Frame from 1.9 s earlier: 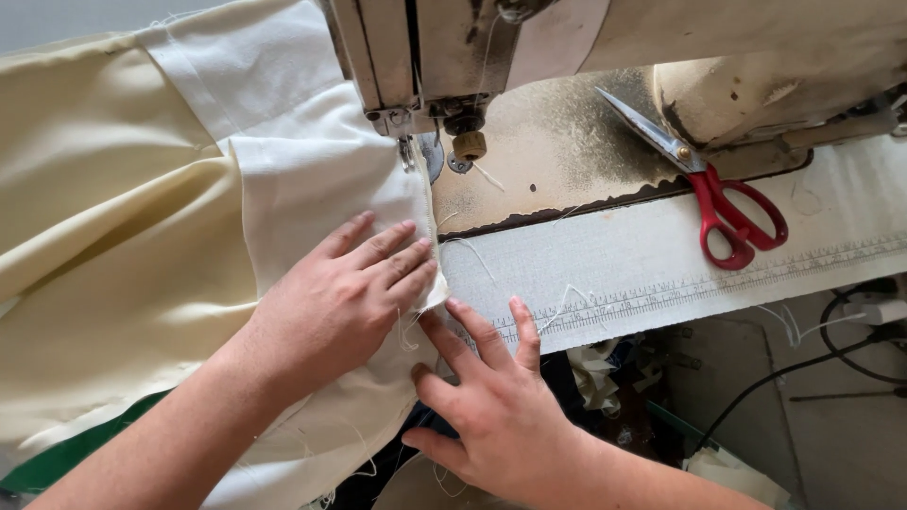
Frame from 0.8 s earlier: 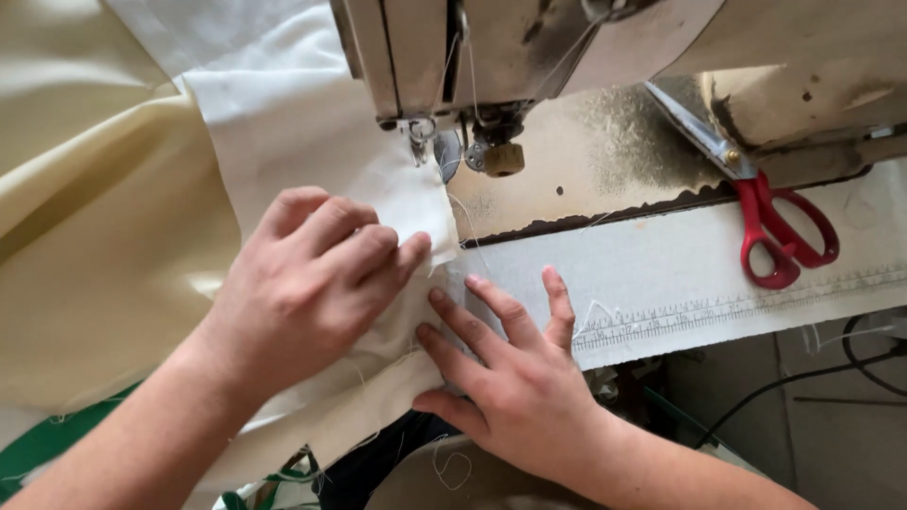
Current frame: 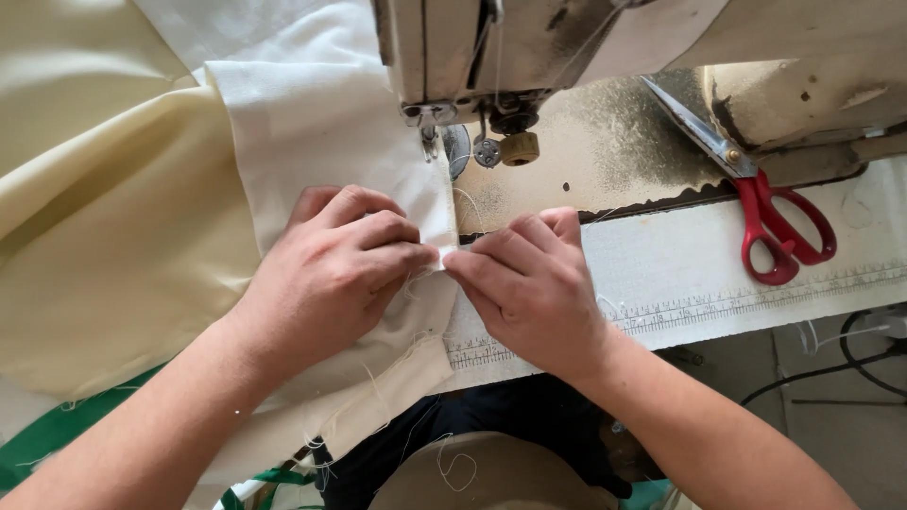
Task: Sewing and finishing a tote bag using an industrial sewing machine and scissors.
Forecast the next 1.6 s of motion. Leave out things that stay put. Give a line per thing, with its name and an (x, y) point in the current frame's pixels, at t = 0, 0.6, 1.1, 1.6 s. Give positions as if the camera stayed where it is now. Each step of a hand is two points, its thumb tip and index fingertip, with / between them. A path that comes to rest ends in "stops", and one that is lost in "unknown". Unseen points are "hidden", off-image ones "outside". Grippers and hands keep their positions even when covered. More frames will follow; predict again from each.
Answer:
cream and white tote bag with green handles: (213, 191) (217, 173) (212, 154) (208, 157)
left hand: (423, 259)/(432, 259) (405, 274)/(422, 257) (404, 216)/(416, 209) (416, 221)/(429, 223)
right hand: (449, 257)/(447, 262) (442, 271)/(444, 261) (477, 226)/(453, 216) (460, 260)/(442, 242)

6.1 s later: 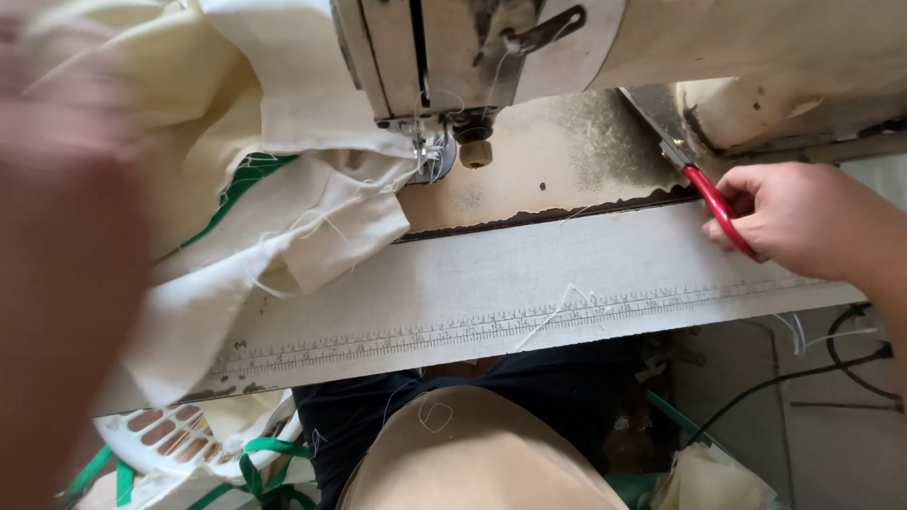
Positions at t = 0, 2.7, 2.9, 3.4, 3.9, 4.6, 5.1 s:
cream and white tote bag with green handles: (234, 142) (234, 142) (225, 177) (117, 143) (128, 180) (131, 202) (159, 204)
red-handled scissors: (694, 176) (670, 179) (679, 173) (669, 165) stops
left hand: (141, 143)/(165, 144) (316, 267)/(263, 188) (194, 261)/(187, 245) (188, 265)/(175, 280) (370, 242)/(382, 221) (335, 148)/(322, 163) (351, 153)/(365, 159)
right hand: (712, 237)/(722, 244) (642, 236)/(694, 212) (671, 240)/(694, 214) (310, 234)/(283, 210) (399, 289)/(394, 275) (403, 241)/(396, 185) (379, 242)/(363, 189)

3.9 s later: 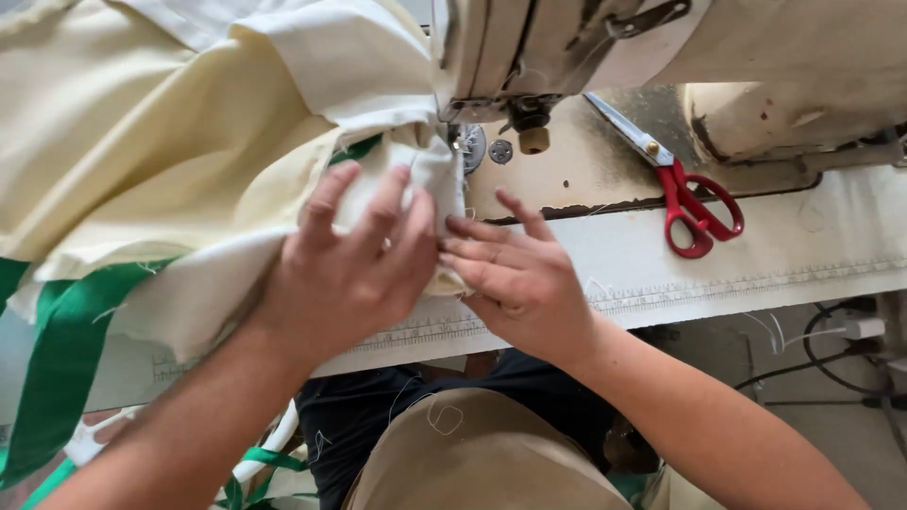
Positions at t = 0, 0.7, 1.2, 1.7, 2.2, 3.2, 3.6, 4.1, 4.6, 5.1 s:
cream and white tote bag with green handles: (227, 163) (200, 188) (217, 193) (267, 209) (289, 228) (293, 249) (283, 241) (282, 234) (274, 233) (271, 258)
left hand: (425, 233)/(431, 215) (384, 146)/(367, 160) (399, 151)/(413, 156) (396, 222)/(400, 215) (423, 135)/(406, 148) (457, 223)/(462, 200) (463, 222)/(458, 220) (459, 216)/(461, 210) (455, 227)/(460, 216) (406, 325)/(380, 252)
right hand: (446, 280)/(437, 268) (432, 238)/(430, 184) (403, 240)/(387, 188) (391, 274)/(421, 211) (392, 287)/(459, 172) (453, 295)/(466, 218) (480, 296)/(488, 208) (770, 182)/(827, 154) (794, 179)/(853, 149) (456, 405)/(442, 333)

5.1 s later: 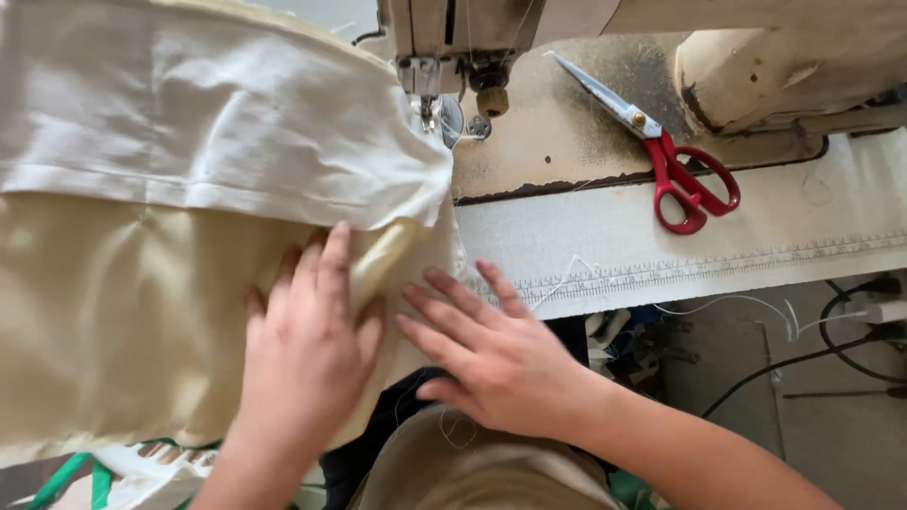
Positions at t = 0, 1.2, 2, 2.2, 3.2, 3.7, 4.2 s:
cream and white tote bag with green handles: (213, 220) (177, 216) (215, 244) (219, 236) (229, 183) (232, 179) (237, 159)
left hand: (377, 301)/(345, 225) (307, 246)/(296, 214) (457, 320)/(393, 307) (442, 290)/(407, 214) (417, 223)/(430, 214) (422, 226)/(435, 212) (423, 179)/(426, 161)
right hand: (427, 382)/(412, 308) (487, 452)/(494, 462) (454, 254)/(432, 238) (443, 270)/(447, 238) (423, 297)/(436, 244) (422, 294)/(439, 244) (431, 250)/(441, 195)

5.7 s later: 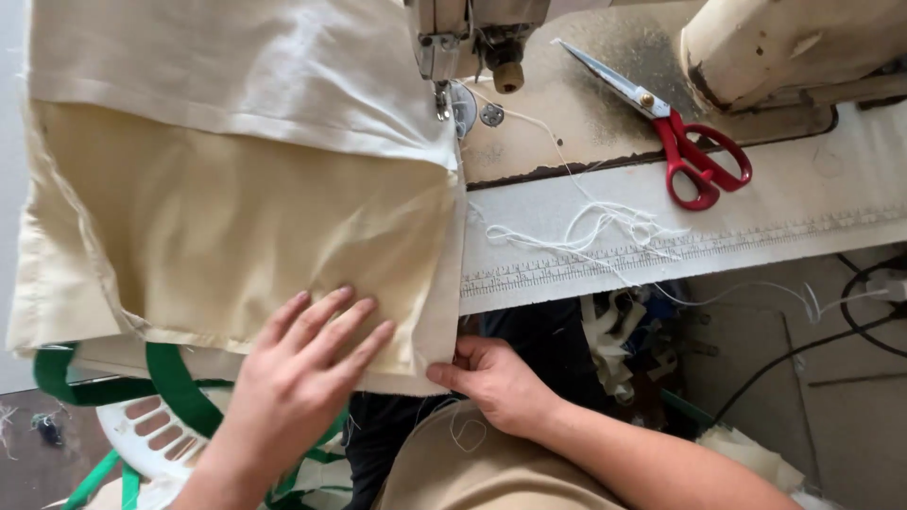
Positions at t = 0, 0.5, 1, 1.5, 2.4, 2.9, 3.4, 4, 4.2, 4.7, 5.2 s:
cream and white tote bag with green handles: (241, 177) (254, 160) (261, 193) (273, 166) (267, 154) (272, 124) (273, 136) (261, 124) (285, 131) (265, 146) (271, 147)
left hand: (371, 371)/(391, 332) (411, 240)/(378, 275) (445, 246)/(459, 218) (441, 251)/(454, 233) (442, 257)/(457, 230) (415, 197)/(443, 151) (435, 195)/(443, 195) (412, 189)/(442, 191) (479, 268)/(472, 263) (442, 223)/(437, 179) (461, 212)/(435, 160)
right hand: (429, 374)/(419, 361) (493, 264)/(498, 228) (471, 267)/(469, 242) (448, 294)/(449, 245) (449, 279)/(455, 234) (447, 242)/(445, 183) (466, 212)/(468, 136) (562, 107)/(583, 91) (502, 234)/(498, 193) (478, 276)/(462, 277) (479, 292)/(463, 281)

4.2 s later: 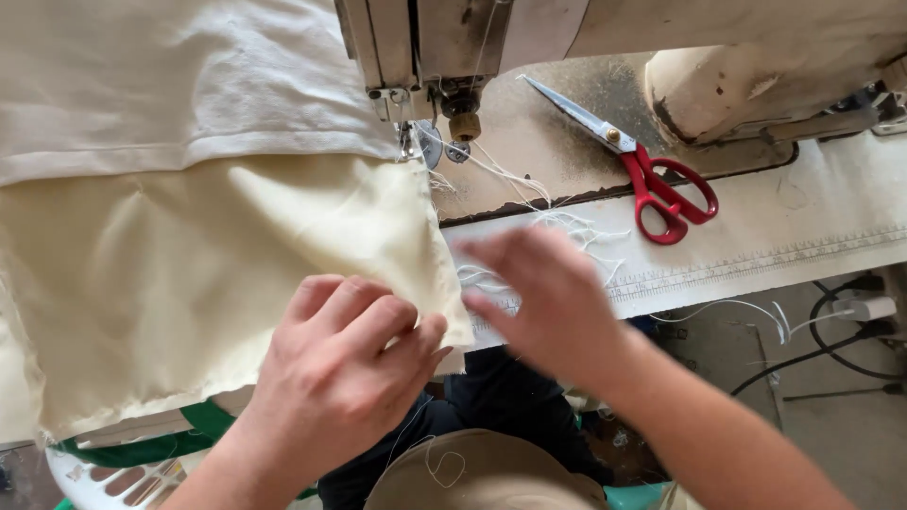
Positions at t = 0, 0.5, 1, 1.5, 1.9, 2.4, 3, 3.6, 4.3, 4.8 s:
cream and white tote bag with green handles: (220, 191) (205, 199) (218, 193) (213, 163) (226, 179) (227, 178) (236, 177) (219, 133) (205, 100) (206, 102)
left hand: (438, 327)/(431, 323) (402, 272)/(397, 226) (427, 252)/(399, 199) (436, 287)/(417, 188) (410, 272)/(415, 274) (418, 288)/(428, 259) (418, 283)/(426, 267) (402, 235)/(415, 220) (388, 183)/(389, 196) (389, 196)/(400, 200)
right hand: (469, 278)/(462, 239) (443, 324)/(426, 327) (445, 341)/(428, 330) (436, 276)/(417, 271) (446, 291)/(442, 260) (436, 290)/(428, 292) (434, 295)/(428, 296) (421, 248)/(416, 245) (423, 211)/(422, 188) (428, 198)/(418, 206)

